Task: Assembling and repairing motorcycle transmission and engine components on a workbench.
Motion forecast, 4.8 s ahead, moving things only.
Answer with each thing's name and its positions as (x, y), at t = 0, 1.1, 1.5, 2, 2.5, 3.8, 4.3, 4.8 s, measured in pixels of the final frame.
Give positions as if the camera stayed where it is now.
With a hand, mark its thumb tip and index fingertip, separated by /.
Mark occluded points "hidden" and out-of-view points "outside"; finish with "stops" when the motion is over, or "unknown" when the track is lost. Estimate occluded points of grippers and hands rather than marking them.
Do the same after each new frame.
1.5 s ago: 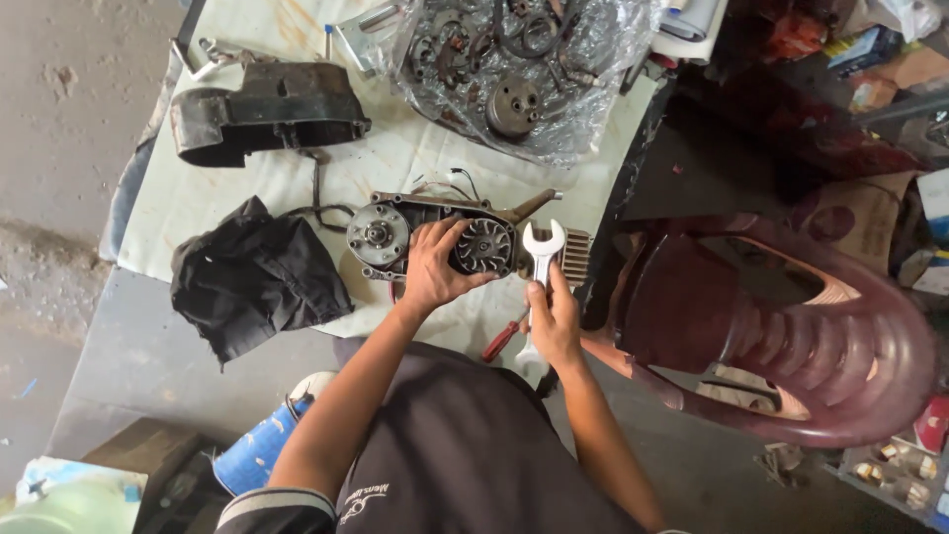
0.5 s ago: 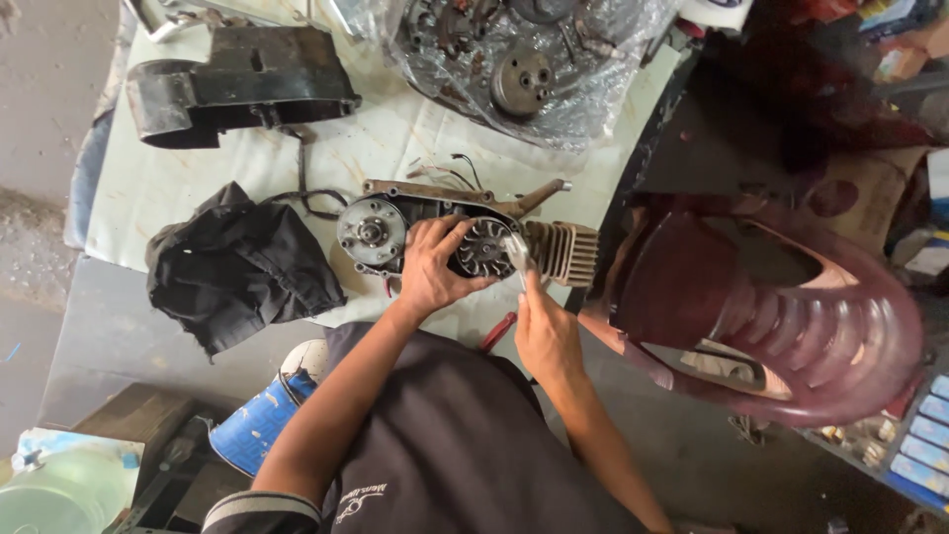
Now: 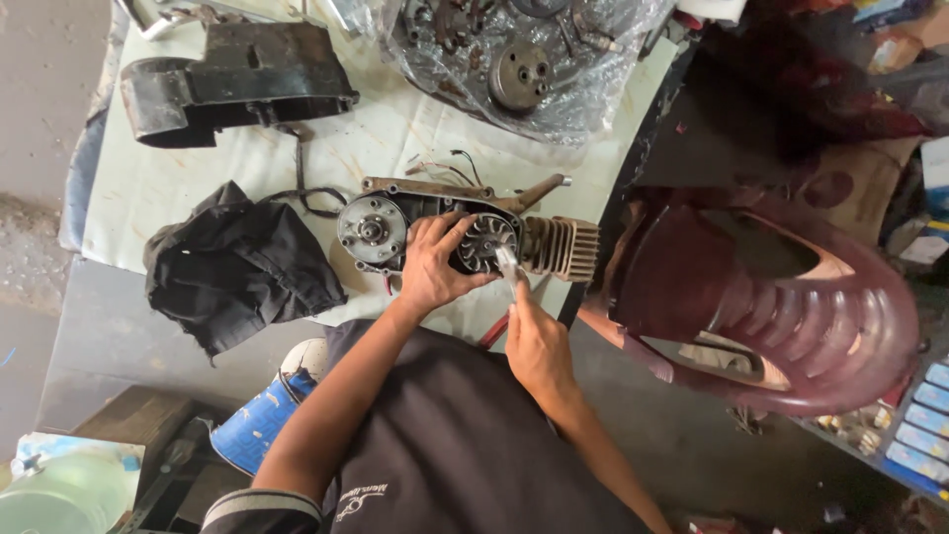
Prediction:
large silver open-ended wrench: (520, 297) (523, 267) (501, 285) (526, 305) (607, 193) (580, 121) stops
small engine with open crankcase and finned cylinder: (463, 237) (462, 238) (461, 238) (465, 239) (468, 240) (479, 248) (475, 245) (472, 242)
left hand: (495, 276)/(475, 215) (494, 278)/(470, 220) (491, 279)/(469, 224) (495, 279)/(470, 223) (499, 279)/(473, 224) (505, 289)/(479, 229) (496, 278)/(475, 240) (481, 261)/(468, 234)
right hand: (513, 308)/(524, 278) (512, 271)/(519, 237) (492, 286)/(497, 249) (515, 312)/(527, 283) (605, 174)/(605, 179) (544, 257)/(552, 238) (515, 250)/(524, 227) (518, 253)/(516, 241)

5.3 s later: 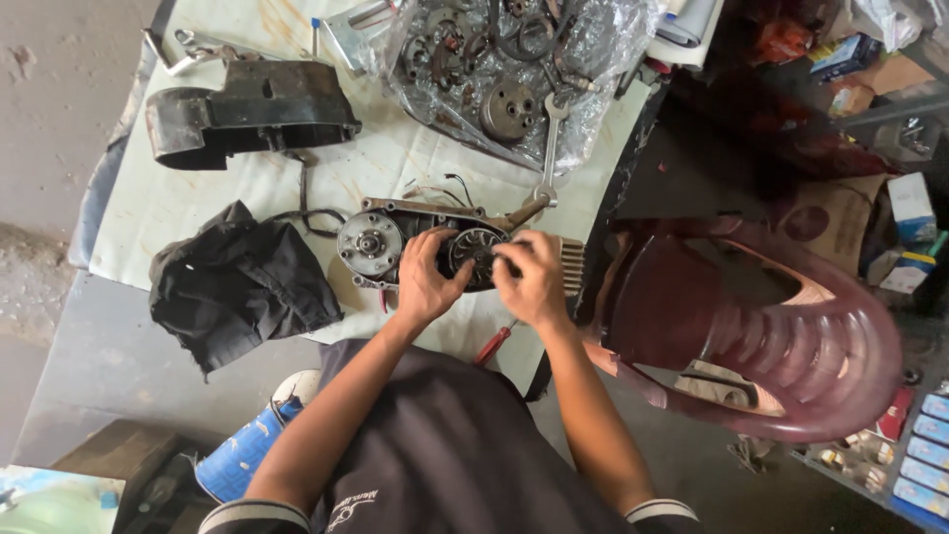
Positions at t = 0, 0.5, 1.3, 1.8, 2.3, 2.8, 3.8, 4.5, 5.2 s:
small dark threaded flywheel puller: hidden (541, 129) (521, 216) (494, 267) stops
left hand: (467, 263)/(451, 230) (482, 287)/(462, 237) (480, 290)/(466, 234) (482, 291)/(464, 238) (483, 293)/(464, 239) (482, 291)/(464, 238) (470, 286)/(466, 239) stops
right hand: (499, 262)/(498, 250) (533, 130)/(540, 123) (512, 226)/(520, 203) (485, 276)/(501, 253) (485, 275)/(487, 245) (473, 270)/(493, 249) (476, 263)/(502, 257) (474, 270)/(503, 256) (481, 279)/(485, 255)

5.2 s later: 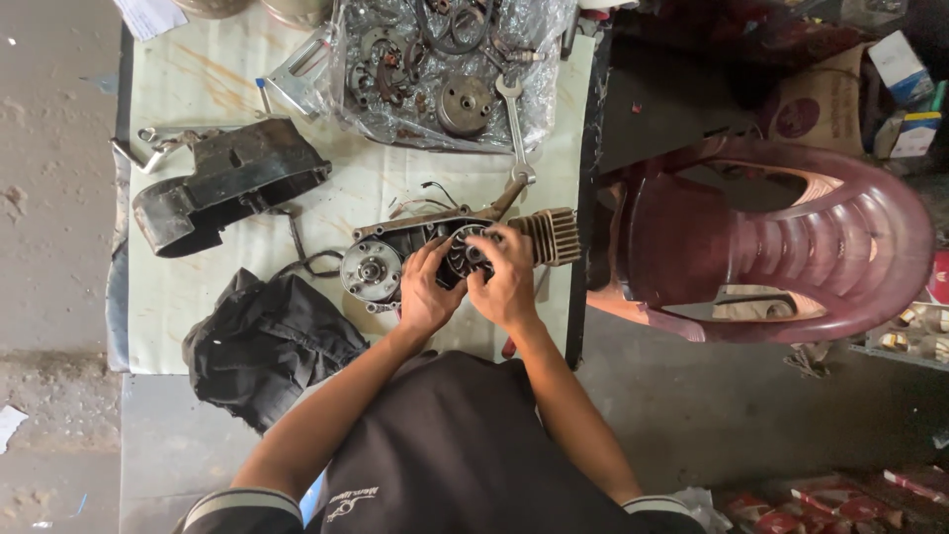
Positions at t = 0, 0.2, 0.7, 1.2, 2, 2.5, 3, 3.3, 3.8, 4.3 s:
right hand: (473, 266)/(469, 242) (469, 255)/(490, 244) (477, 271)/(469, 241) (466, 257)/(491, 247) (467, 258)/(492, 253) (470, 263)/(476, 243) (469, 259)/(487, 241) (470, 259)/(485, 246) (547, 152)/(552, 141) (522, 156)/(542, 145)

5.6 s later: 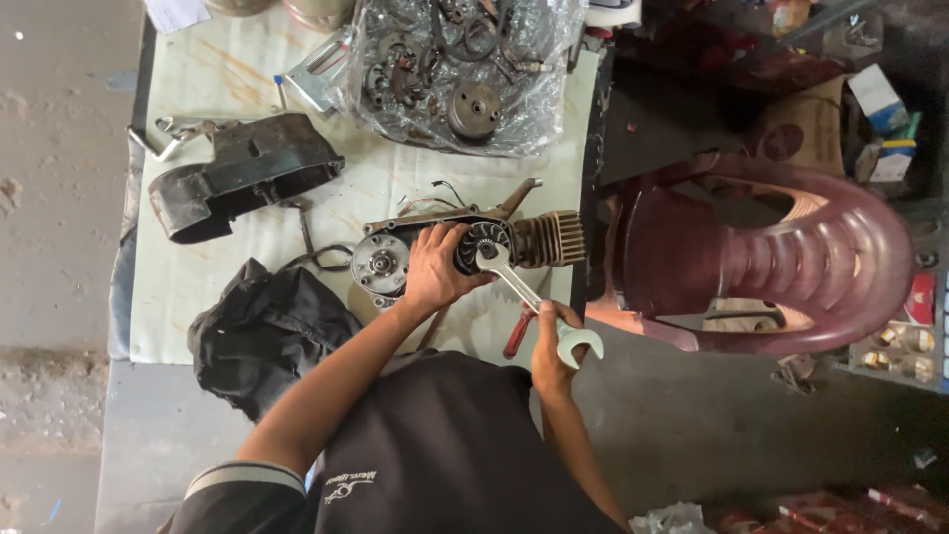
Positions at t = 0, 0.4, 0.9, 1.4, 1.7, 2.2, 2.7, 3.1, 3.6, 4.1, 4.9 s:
large silver open-ended wrench: (537, 304) (524, 310) (521, 307) (590, 289) (527, 315) (504, 326) (490, 321) (506, 316) (543, 303) (506, 324) (519, 319)
right hand: (546, 303)/(536, 303) (528, 317)/(526, 312) (517, 315)/(516, 313) (606, 252)/(603, 271) (525, 269)/(515, 284) (506, 277)/(490, 285) (491, 263)/(476, 279) (493, 269)/(489, 293) (502, 268)/(513, 285) (487, 279)/(484, 299) (495, 283)/(505, 307)

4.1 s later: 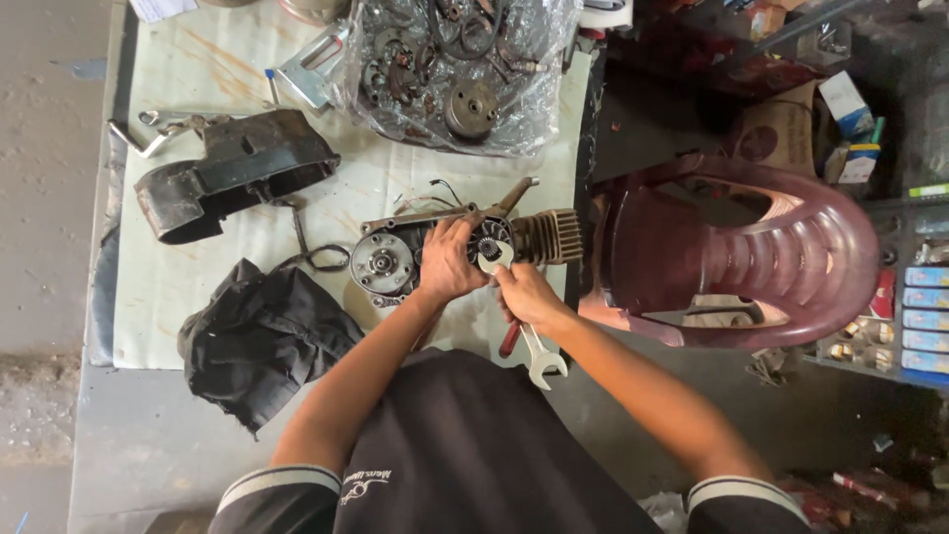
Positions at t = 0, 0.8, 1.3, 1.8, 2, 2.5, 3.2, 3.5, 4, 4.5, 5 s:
large silver open-ended wrench: (520, 311) (537, 310) (557, 286) (556, 283) (564, 280) (557, 293) (566, 261) (568, 224) (573, 260) (568, 260) (569, 237)
right hand: (496, 268)/(493, 288) (504, 272)/(514, 295) (510, 262)/(536, 279) (509, 254)/(522, 267) (521, 261)/(535, 278) (516, 270)/(532, 281) (520, 258)/(540, 259) (523, 246)/(542, 233) (524, 259)/(544, 261) (519, 253)/(539, 259) (519, 255)/(541, 249)

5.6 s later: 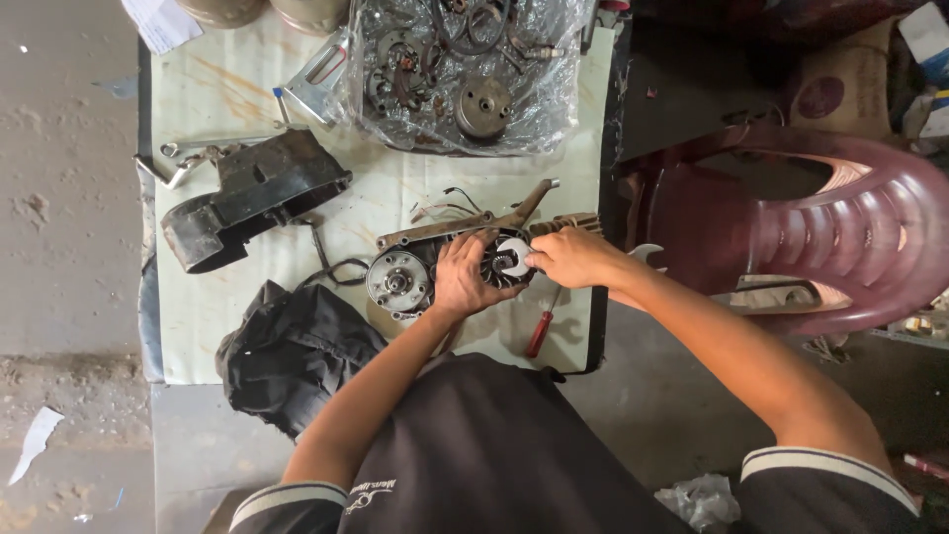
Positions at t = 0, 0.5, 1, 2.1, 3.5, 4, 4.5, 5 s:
large silver open-ended wrench: (578, 260) (579, 268) (566, 226) (556, 319) (527, 333) (560, 305) (539, 329) (553, 313)
right hand: (527, 260)/(546, 262) (528, 266)/(544, 269) (523, 261)/(539, 250) (520, 284)/(520, 302) (513, 284)/(508, 303) (513, 284)/(523, 289) (519, 285)/(519, 307) (519, 280)/(529, 291)

